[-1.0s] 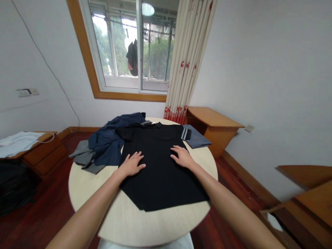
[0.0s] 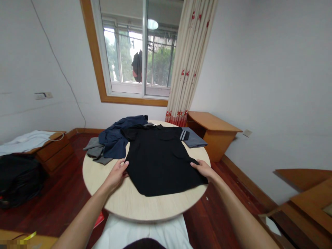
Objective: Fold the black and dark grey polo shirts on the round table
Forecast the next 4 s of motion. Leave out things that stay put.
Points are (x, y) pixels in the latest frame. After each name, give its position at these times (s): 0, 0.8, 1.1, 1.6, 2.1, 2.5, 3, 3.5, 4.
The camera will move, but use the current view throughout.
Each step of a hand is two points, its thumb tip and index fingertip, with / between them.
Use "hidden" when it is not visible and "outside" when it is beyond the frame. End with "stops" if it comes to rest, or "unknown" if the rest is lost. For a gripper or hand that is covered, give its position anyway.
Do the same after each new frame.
black polo shirt: (160, 160) (159, 165) (158, 169) (154, 169) (152, 165) (153, 167) (153, 168) (154, 166) (154, 170)
left hand: (130, 162)/(129, 161) (121, 187)/(121, 181) (136, 160)/(135, 163) (130, 137)/(128, 138) (128, 134)/(122, 134) (123, 132)/(122, 132) (127, 131)/(124, 127) (146, 142)/(144, 137) (144, 146)/(142, 141)
right hand: (190, 163)/(189, 165) (203, 181)/(203, 176) (186, 158)/(187, 156) (169, 147)/(170, 147) (163, 144)/(163, 145) (164, 145)/(164, 146) (164, 146)/(164, 146) (163, 146)/(163, 146) (161, 151)/(162, 146)

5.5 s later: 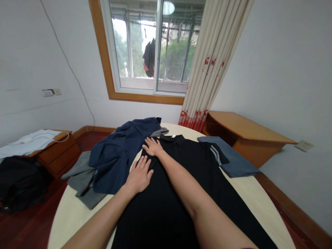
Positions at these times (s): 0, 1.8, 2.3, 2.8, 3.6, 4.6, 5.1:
black polo shirt: (171, 194) (177, 199) (177, 201) (174, 195) (173, 196) (171, 189) (173, 196)
left hand: (152, 170)/(152, 159) (151, 170)/(149, 160) (152, 170)/(149, 161) (151, 171)/(149, 161) (152, 168)/(150, 161) (153, 148)/(149, 141) (160, 158)/(157, 149)
right hand: (143, 145)/(144, 140) (220, 149)/(221, 147) (198, 157)/(198, 150) (192, 151)/(194, 146) (191, 151)/(192, 152) (187, 146)/(192, 143) (185, 155)/(189, 148)

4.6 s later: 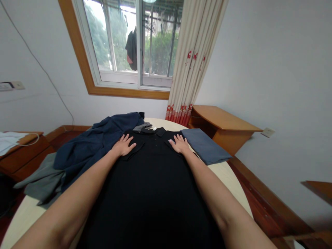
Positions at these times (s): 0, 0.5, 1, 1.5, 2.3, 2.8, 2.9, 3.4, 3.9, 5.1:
black polo shirt: (155, 183) (155, 189) (155, 195) (155, 215) (152, 219) (160, 242) (173, 243) (170, 218) (170, 195) (167, 197)
left hand: (135, 144)/(132, 137) (141, 154)/(138, 145) (147, 180)/(146, 166) (132, 200)/(135, 183) (104, 206)/(99, 196) (119, 244)/(129, 209) outside/(152, 205) (134, 171)/(135, 174) (134, 142)/(129, 143) (152, 149)/(148, 141)
right hand: (170, 140)/(175, 136) (166, 148)/(171, 142) (160, 165)/(164, 155) (174, 176)/(175, 166) (162, 184)/(164, 176) (160, 183)/(162, 179) (160, 181)/(162, 178) (149, 186)/(151, 181) (153, 225)/(154, 218) (168, 168)/(168, 161)

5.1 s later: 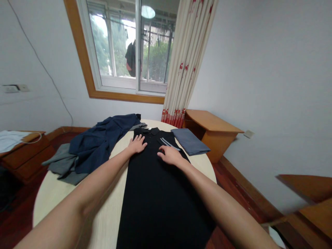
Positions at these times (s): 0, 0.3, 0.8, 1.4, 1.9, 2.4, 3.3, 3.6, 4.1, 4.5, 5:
black polo shirt: (157, 178) (152, 174) (153, 176) (156, 170) (155, 169) (155, 170) (155, 179) (154, 181) (159, 184) (158, 178) (156, 174)
left hand: (146, 143)/(144, 137) (143, 144)/(141, 139) (146, 155)/(146, 148) (147, 166)/(145, 156) (147, 167)/(145, 156) (147, 167)/(144, 154) (147, 198)/(149, 179) (152, 240)/(157, 206) (162, 207)/(164, 193) (161, 154)/(162, 151) (163, 141)/(164, 146)
right hand: (158, 154)/(159, 151) (155, 147)/(159, 142) (153, 148)/(157, 143) (135, 136)/(137, 132) (136, 134)/(137, 130) (132, 136)/(135, 132) (142, 153)/(145, 148) (158, 155)/(159, 150) (177, 149)/(181, 149) (171, 149)/(175, 150) (164, 144)/(165, 138)

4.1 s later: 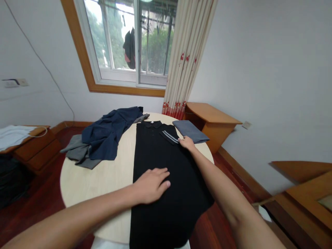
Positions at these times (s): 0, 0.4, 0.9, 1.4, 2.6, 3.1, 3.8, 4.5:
black polo shirt: (163, 170) (162, 165) (161, 161) (157, 160) (155, 157) (153, 159) (159, 164) (161, 170)
left hand: (170, 184)/(170, 174) (165, 143)/(165, 141) (166, 132)/(167, 136) (166, 140)/(162, 135) (161, 135)/(162, 135) (149, 132)/(145, 128) (161, 144)/(167, 138) (172, 145)/(175, 146)
right hand: (179, 139)/(183, 139) (174, 139)/(177, 140) (167, 134)/(168, 129) (166, 128)/(163, 126) (161, 123)/(163, 122) (156, 132)/(159, 129) (173, 152)/(175, 148) (210, 199)/(199, 184)

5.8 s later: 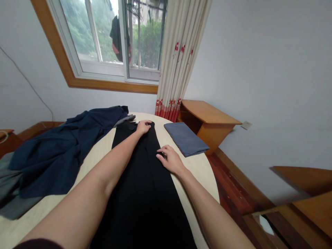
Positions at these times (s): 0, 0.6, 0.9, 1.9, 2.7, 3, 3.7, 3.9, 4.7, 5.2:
black polo shirt: (141, 174) (140, 174) (140, 172) (135, 204) (129, 224) (132, 215) (109, 213) (126, 181) (129, 176) (126, 186)
left hand: (150, 127)/(150, 124) (157, 134)/(156, 129) (158, 133)/(156, 127) outside/(117, 219) outside outside (35, 214)/(55, 199) (100, 161)/(95, 167) (101, 160)/(100, 151) (73, 235)/(82, 217)
right hand: (157, 156)/(156, 153) (149, 163)/(151, 151) (147, 162)/(152, 150) (157, 202)/(158, 194) (161, 224)/(163, 228) (186, 221)/(166, 211) (148, 195)/(155, 192) (148, 161)/(154, 168) (153, 158)/(158, 153) (165, 209)/(163, 193)

